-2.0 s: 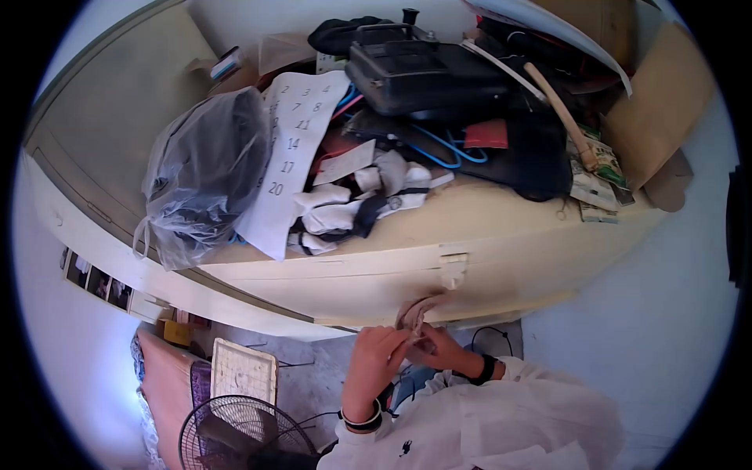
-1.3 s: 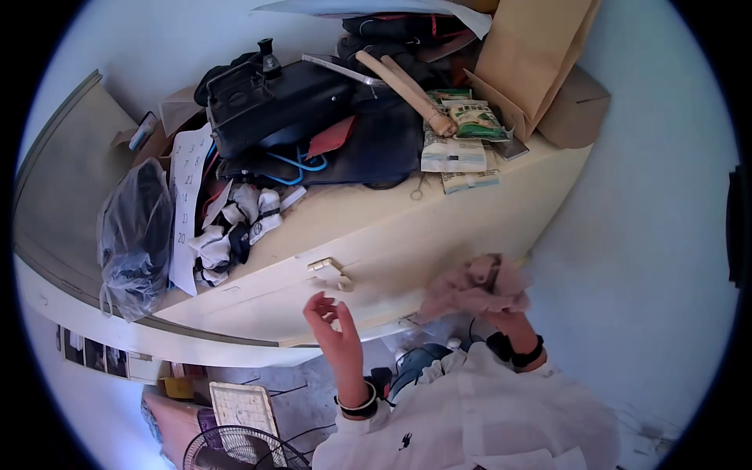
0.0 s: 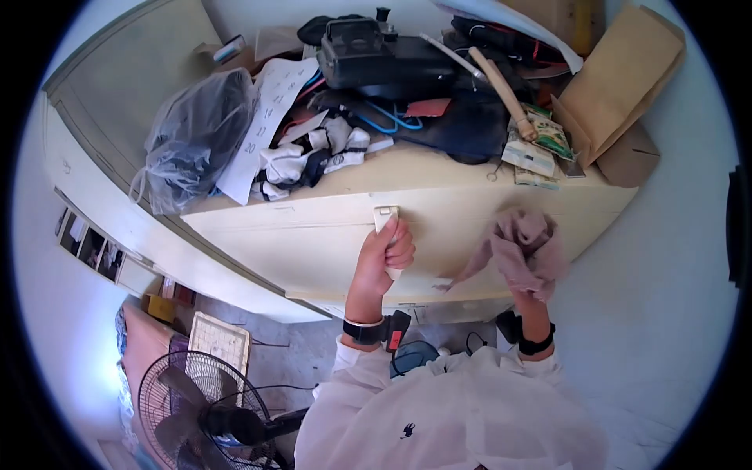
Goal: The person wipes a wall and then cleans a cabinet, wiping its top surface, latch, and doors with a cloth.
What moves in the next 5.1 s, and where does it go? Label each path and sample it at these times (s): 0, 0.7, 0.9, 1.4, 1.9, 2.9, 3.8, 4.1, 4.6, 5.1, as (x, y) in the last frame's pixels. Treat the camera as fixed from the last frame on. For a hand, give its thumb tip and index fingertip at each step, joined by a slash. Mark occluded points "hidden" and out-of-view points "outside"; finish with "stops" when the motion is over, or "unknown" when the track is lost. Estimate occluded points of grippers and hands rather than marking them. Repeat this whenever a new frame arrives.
pinkish-grey cleaning cloth: (523, 249) (383, 176) (387, 174) (400, 170) (418, 212) (505, 245) (395, 214) (412, 207) (394, 208) (413, 254)
cream metal latch hasp: (388, 233) (389, 242) (385, 236) (385, 234) (386, 255) (385, 233) (390, 248) (391, 237) (388, 252) (384, 238)
left hand: (389, 211)/(394, 233) (388, 214)/(396, 231) (390, 215)/(397, 232) (389, 215)/(398, 232) (394, 217)/(394, 236) (388, 216)/(399, 233) (388, 213)/(405, 220) (388, 214)/(404, 224) (394, 222)/(396, 235) (394, 222)/(389, 238)
right hand: (527, 266)/(508, 256) (380, 172)/(377, 154) (394, 167)/(392, 158) (413, 160)/(408, 140) (416, 210)/(421, 178) (518, 237)/(540, 213) (367, 231)/(348, 203) (393, 234)/(377, 206) (358, 226)/(345, 195) (376, 189)/(372, 178)

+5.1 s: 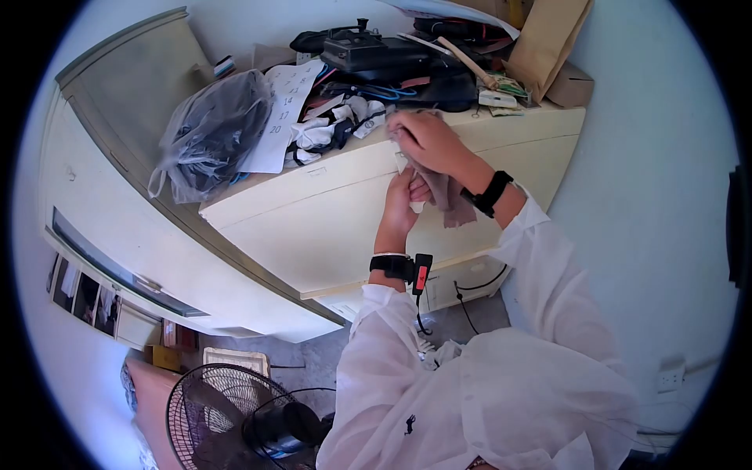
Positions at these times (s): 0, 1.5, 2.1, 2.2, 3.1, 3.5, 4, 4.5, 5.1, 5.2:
pinkish-grey cleaning cloth: (437, 174) (426, 190) (402, 201) (401, 200) (419, 198) (421, 201) (419, 199) (414, 203) (417, 217) (417, 223)
left hand: (414, 162)/(414, 173) (404, 209)/(414, 216) (394, 231)/(407, 237) (386, 232)/(399, 238) (423, 194)/(397, 180) (437, 203)/(398, 186) (422, 205)/(395, 183) (420, 203)/(401, 184) (411, 179)/(399, 183) (409, 180)/(398, 185)
right hand: (401, 130)/(396, 124) (416, 157)/(406, 157) (418, 157)/(388, 160) (417, 159)/(388, 163) (425, 173)/(399, 180) (430, 180)/(405, 182) (419, 184)/(404, 181) (414, 184)/(403, 181) (413, 188)/(412, 181) (413, 189)/(412, 181)

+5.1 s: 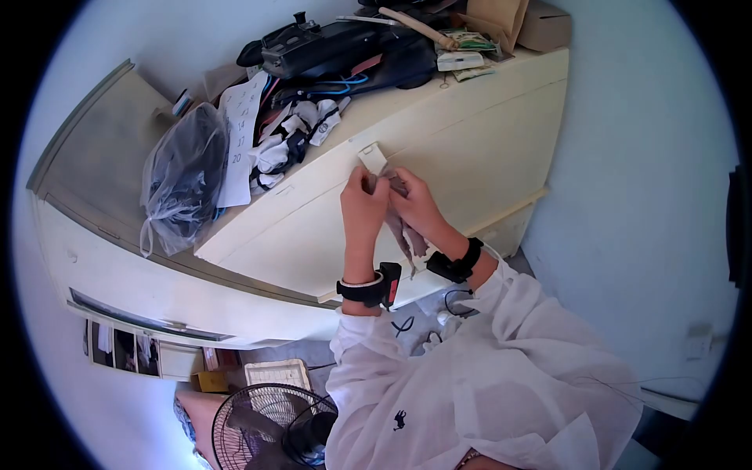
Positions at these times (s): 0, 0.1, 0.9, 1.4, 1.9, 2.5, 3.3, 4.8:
pinkish-grey cleaning cloth: (397, 214) (399, 220) (399, 226) (399, 229) (407, 230) (410, 233) (415, 237) (397, 189)
left hand: (381, 176)/(370, 182) (380, 176)/(370, 183) (380, 181)/(378, 201) (383, 180)/(388, 199) (386, 180)/(388, 199) (395, 181)/(390, 199) (394, 186)/(394, 208) (397, 182)/(401, 200)
right hand: (386, 184)/(383, 177) (386, 185)/(383, 176) (387, 188)/(380, 200) (388, 186)/(380, 202) (390, 185)/(390, 198) (396, 192)/(385, 197) (396, 192)/(387, 200) (393, 184)/(393, 193)

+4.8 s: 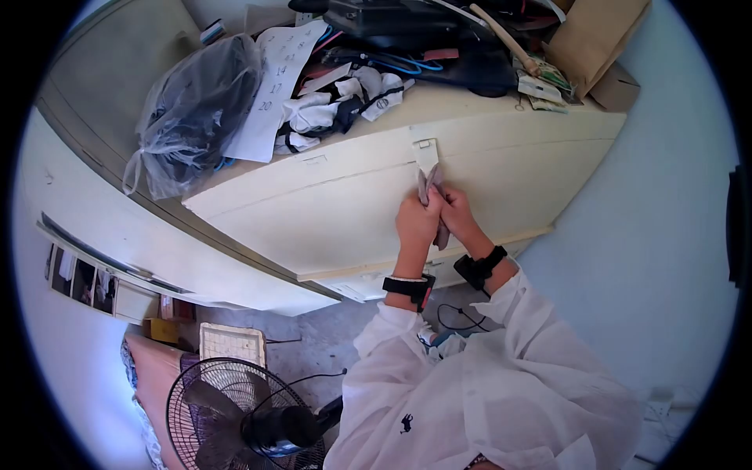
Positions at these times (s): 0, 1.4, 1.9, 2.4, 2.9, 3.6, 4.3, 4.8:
pinkish-grey cleaning cloth: (431, 192) (450, 232) (440, 226) (441, 197) (438, 192) (436, 196) (429, 202) (420, 203)
cream metal latch hasp: (427, 161) (432, 175) stops
left hand: (435, 186)/(429, 204) (442, 219)/(435, 230) (422, 205)/(426, 214) (423, 181)/(423, 179) (421, 187)/(413, 178) (420, 186)/(411, 179) (419, 184)/(412, 182) (411, 182)/(411, 184)
right hand: (429, 186)/(425, 195) (446, 191)/(444, 186) (451, 184)/(446, 176) (440, 184)/(445, 172) (438, 186)/(442, 172) (435, 189)/(448, 187) (437, 184)/(446, 183) (452, 169)/(442, 161)

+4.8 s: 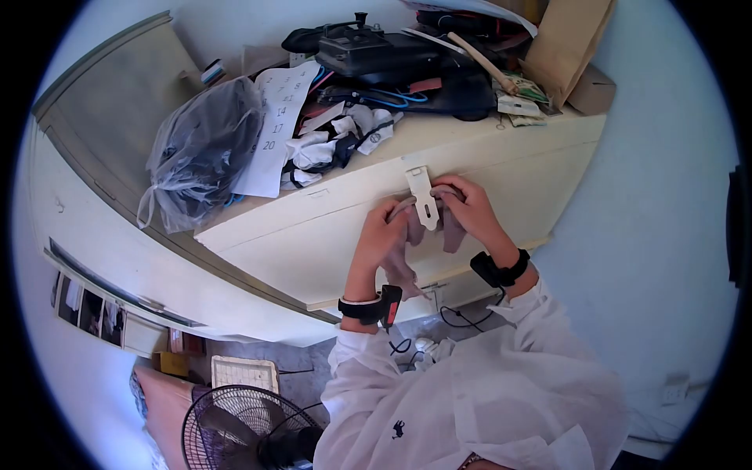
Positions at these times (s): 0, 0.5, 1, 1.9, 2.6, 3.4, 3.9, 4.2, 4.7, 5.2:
pinkish-grey cleaning cloth: (417, 226) (420, 221) (429, 218) (425, 226) (424, 227) (435, 232) (434, 228) (433, 226) (431, 221) (432, 218)
cream metal latch hasp: (423, 197) (424, 199) (422, 198) (420, 193) (420, 198) (438, 215) (444, 220) (441, 213) (434, 199) (429, 186)
left hand: (408, 207)/(408, 209) (406, 198)/(395, 201) (406, 200)/(404, 200) (419, 207)/(413, 203) (419, 214)/(412, 216) (425, 218)/(423, 221) (430, 233)/(426, 223) (428, 224)/(426, 217) (425, 219)/(424, 214) (422, 212)/(416, 208)
right hand: (444, 192)/(434, 185) (443, 184)/(434, 171) (440, 201)/(442, 176) (433, 205)/(437, 195) (432, 205)/(436, 201) (440, 230)/(446, 220) (433, 221)/(441, 206) (431, 215)/(439, 202) (433, 206)/(435, 205) (432, 204)/(436, 203)

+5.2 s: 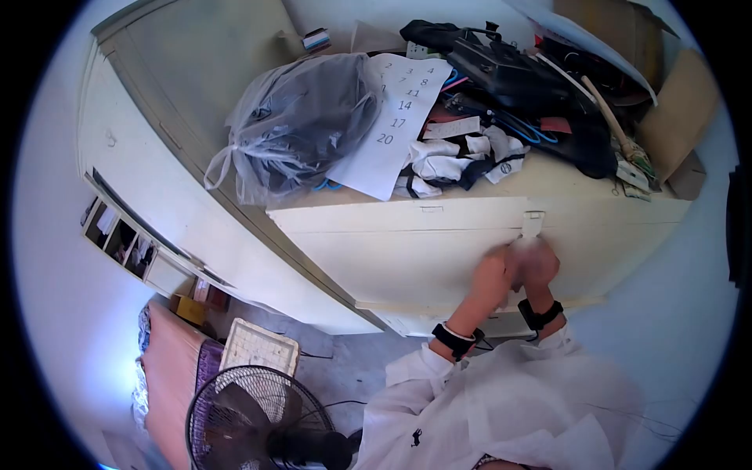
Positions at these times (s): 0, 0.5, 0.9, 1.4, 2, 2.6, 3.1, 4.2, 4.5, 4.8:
pinkish-grey cleaning cloth: (525, 261) (540, 282) (529, 295) (521, 312) (522, 317) (477, 361) (338, 300) (321, 254) (308, 252) (335, 239)
cream metal latch hasp: (532, 228) (532, 240) (535, 242) (537, 244) (539, 254) (534, 256) (538, 254) (531, 245) stops
left hand: (520, 253)/(513, 246) (528, 252)/(521, 243) (530, 257)/(526, 252) (538, 256)/(537, 254) (534, 272)/(536, 260) (471, 347)/(477, 331) (377, 271)/(359, 259) (295, 237)/(305, 229) (300, 239)/(302, 234) (380, 233)/(372, 219)
right hand: (529, 246)/(532, 246) (550, 247)/(548, 240) (534, 230)/(531, 239) (535, 233)/(524, 243) (541, 221)/(518, 224) (528, 218)/(533, 238) stops

